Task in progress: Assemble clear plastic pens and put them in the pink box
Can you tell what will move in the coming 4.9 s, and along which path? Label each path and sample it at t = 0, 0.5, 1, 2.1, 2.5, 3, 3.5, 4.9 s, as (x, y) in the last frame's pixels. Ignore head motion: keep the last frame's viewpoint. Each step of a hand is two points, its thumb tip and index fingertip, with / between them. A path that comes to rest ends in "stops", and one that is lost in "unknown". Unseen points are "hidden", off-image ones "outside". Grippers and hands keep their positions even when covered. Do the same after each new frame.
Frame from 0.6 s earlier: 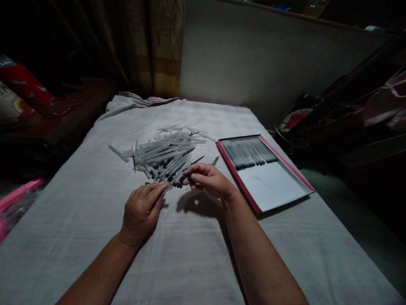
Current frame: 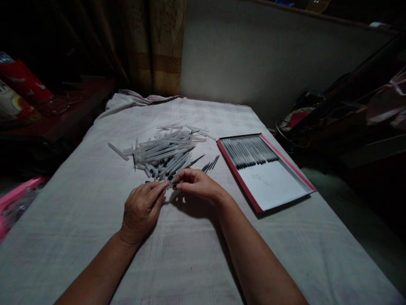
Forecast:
clear plastic pen barrel: (165, 186) (165, 185) (166, 185) (166, 186) (166, 187) (167, 187) (168, 188) (184, 191)
left hand: (162, 193)/(170, 182) (162, 192)/(169, 181) (163, 192)/(169, 183) (164, 193)/(168, 184) (165, 193)/(168, 184) (164, 193)/(170, 184) (163, 192)/(164, 189) (160, 186)/(163, 179)
right hand: (174, 190)/(175, 183) (173, 187)/(171, 186) (171, 184)/(173, 191) (172, 187)/(175, 191) (174, 188)/(172, 187) (173, 188)/(175, 193) (177, 181)/(184, 193) (197, 195)/(194, 199)

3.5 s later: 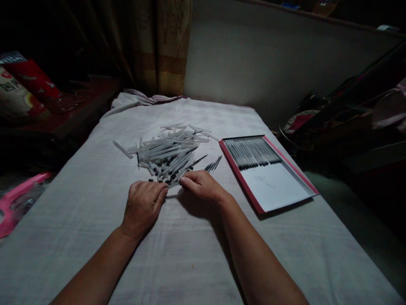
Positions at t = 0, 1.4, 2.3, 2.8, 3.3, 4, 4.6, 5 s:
clear plastic pen barrel: (171, 186) (187, 189) (206, 180) (192, 190) (189, 191) (189, 195) (205, 178) (248, 152)
clear pen cap: hidden hidden (165, 178) (171, 184) (174, 189) (175, 193) (193, 173) hidden
left hand: (167, 190)/(167, 187) (163, 184)/(166, 177) (171, 181)/(167, 176) (175, 184)/(170, 182) (182, 190)/(176, 187) (184, 193)/(179, 192) (178, 184)/(172, 174) (180, 186)/(176, 182)
right hand: (180, 179)/(187, 191) (200, 194)/(197, 197) (214, 187)/(212, 187) (204, 194)/(199, 193) (201, 196)/(197, 195) (200, 198)/(194, 201) (218, 182)/(211, 184) (253, 150)/(250, 152)

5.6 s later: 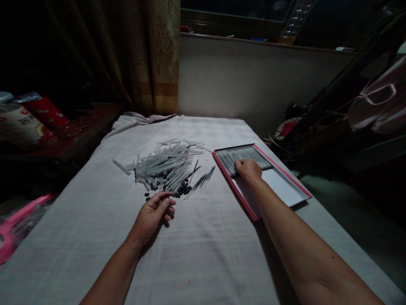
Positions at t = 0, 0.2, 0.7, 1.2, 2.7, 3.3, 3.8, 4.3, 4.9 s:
clear plastic pen barrel: hidden hidden hidden hidden (165, 197) (165, 197) (172, 202) stops
thin black ink refill: (194, 170) (194, 170) (194, 170) (188, 176) (204, 175) (202, 190) (185, 200) hidden hidden
small black end plug: hidden hidden hidden hidden hidden hidden hidden (190, 186) (195, 200)
right hand: (237, 161)/(236, 164) (241, 160)/(239, 164) (197, 171)/(192, 168) (188, 176)/(185, 176) (208, 189)/(203, 182) (223, 183)/(214, 185) (189, 204)/(183, 197) (191, 186)/(190, 187) (194, 201)/(196, 202)

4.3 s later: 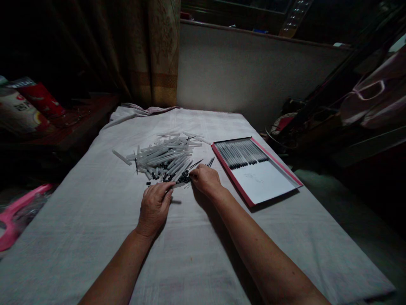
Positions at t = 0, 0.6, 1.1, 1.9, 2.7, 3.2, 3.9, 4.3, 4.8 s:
clear plastic pen barrel: (170, 186) (172, 188) (176, 190) (180, 189) (181, 193) stops
small black end plug: (190, 176) (195, 187) (196, 186) (193, 187) (194, 192) stops
left hand: (171, 191)/(175, 184) (172, 191)/(176, 185) (176, 194)/(179, 188) (177, 195)/(181, 189) stops
right hand: (191, 176)/(190, 177) (194, 189)/(197, 190) (196, 186)/(196, 183) (193, 189)/(191, 186) (194, 190)/(197, 203) (195, 192)/(193, 196) (195, 193)/(193, 194) (195, 194)/(192, 191) (195, 194)/(193, 195)

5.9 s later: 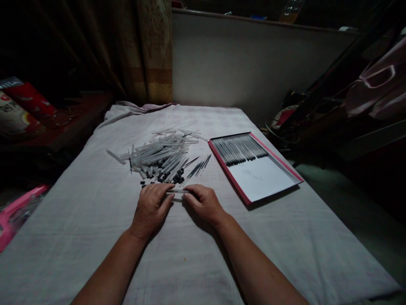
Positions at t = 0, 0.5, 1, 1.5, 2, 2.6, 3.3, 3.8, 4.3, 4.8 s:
clear plastic pen barrel: (174, 191) (175, 190) (180, 184) (178, 185) (179, 185) (180, 186) (179, 187) (184, 185) (180, 188) (178, 188)
left hand: (172, 195)/(174, 187) (155, 170)/(156, 168) (153, 190)/(155, 184) (156, 190)/(158, 186) (155, 191)/(158, 186) (156, 191)/(158, 186) (159, 193)/(160, 189) (156, 191)/(158, 188) (158, 193)/(160, 189) (158, 192)/(160, 192)
right hand: (185, 195)/(181, 193) (189, 193)/(183, 189) (196, 183)/(193, 182) (196, 185)/(193, 183) (197, 185)/(194, 183) (196, 185)/(193, 183) (197, 186)/(193, 185) (199, 184)/(196, 183) (197, 186)/(194, 185) (194, 185)/(194, 186)

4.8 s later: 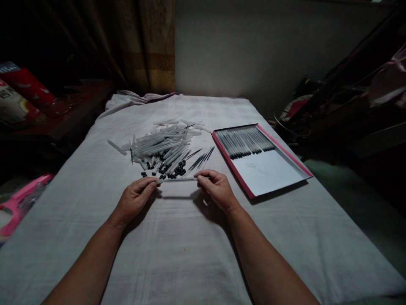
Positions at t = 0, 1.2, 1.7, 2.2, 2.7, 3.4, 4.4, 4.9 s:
clear plastic pen barrel: (178, 180) (189, 175) (186, 176) (183, 181) (180, 189) (177, 183) (236, 146) (233, 145)
small black end plug: hidden (211, 171) (209, 173) (206, 175) hidden hidden (238, 156) (237, 156)
clear pen cap: (157, 181) (150, 180) (162, 181) (164, 186) (166, 192) (162, 183) (231, 136) (229, 135)
left hand: (157, 183)/(160, 183) (159, 182)/(153, 178) (163, 189)/(166, 178) (165, 190)/(170, 181) (168, 195)/(170, 194) (162, 185)/(163, 174) (162, 183)/(164, 178) (160, 182)/(162, 178)
right hand: (195, 177)/(194, 178) (203, 170)/(203, 171) (199, 172)/(198, 173) (197, 176)/(197, 176) (191, 189)/(187, 190) (193, 183)/(190, 186) (240, 143)/(238, 144) (243, 136)/(239, 138)

